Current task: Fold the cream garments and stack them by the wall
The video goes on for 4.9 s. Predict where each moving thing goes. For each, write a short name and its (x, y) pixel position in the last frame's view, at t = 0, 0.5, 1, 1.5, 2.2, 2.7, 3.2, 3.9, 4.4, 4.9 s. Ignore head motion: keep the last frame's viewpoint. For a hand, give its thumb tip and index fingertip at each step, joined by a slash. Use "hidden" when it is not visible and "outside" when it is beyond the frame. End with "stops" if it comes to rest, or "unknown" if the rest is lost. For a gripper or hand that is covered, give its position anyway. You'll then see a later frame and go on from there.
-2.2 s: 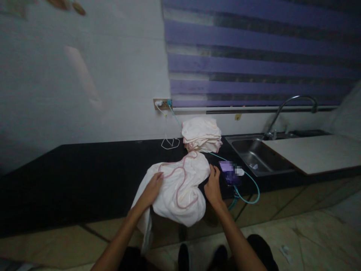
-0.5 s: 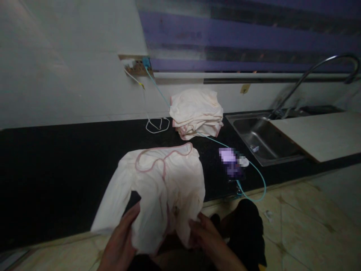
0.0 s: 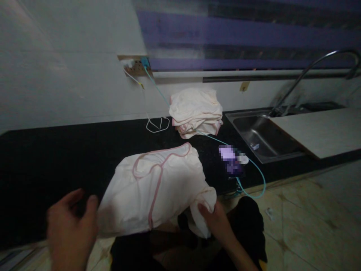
cream long-sleeved shirt with pink trim: (158, 188) (156, 193) (158, 189) (154, 190) (157, 182) (160, 183) (162, 180) (163, 180) (164, 177) (162, 176)
left hand: (115, 189)/(108, 184) (156, 160)/(153, 154) (158, 161)/(156, 151) (120, 160)/(113, 166) (157, 154)/(154, 145) (173, 155)/(170, 149) (193, 148)/(188, 139) (194, 145)/(186, 137) (196, 146)/(185, 138) (201, 139)/(189, 134)
right hand: (198, 202)/(199, 197) (233, 198)/(232, 193) (172, 165)/(174, 157) (172, 166)/(177, 152) (175, 157)/(177, 143) (196, 145)/(201, 139) (208, 154)/(208, 151) (249, 129)/(259, 132) (266, 127)/(266, 128) (270, 129)/(274, 134)

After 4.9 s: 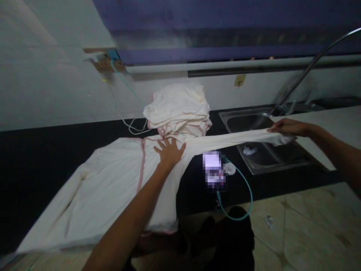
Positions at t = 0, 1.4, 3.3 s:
right hand: (268, 132)/(274, 138) (165, 128)/(162, 129) (135, 151)/(143, 144)

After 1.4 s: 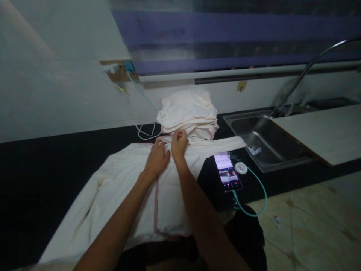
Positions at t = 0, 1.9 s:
cream long-sleeved shirt with pink trim: (153, 192) (145, 195)
right hand: (176, 132)/(173, 133) (148, 155)/(154, 149)

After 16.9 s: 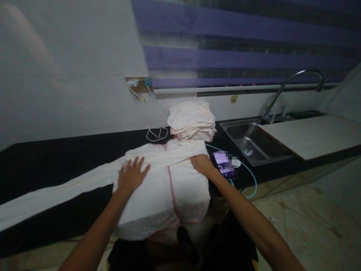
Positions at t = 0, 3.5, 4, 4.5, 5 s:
cream long-sleeved shirt with pink trim: (166, 188) (158, 189) (162, 189) stops
right hand: (193, 159)/(195, 162) (184, 153)/(187, 147) (184, 153)/(187, 147) (193, 152)/(193, 144) (172, 160)/(174, 153)

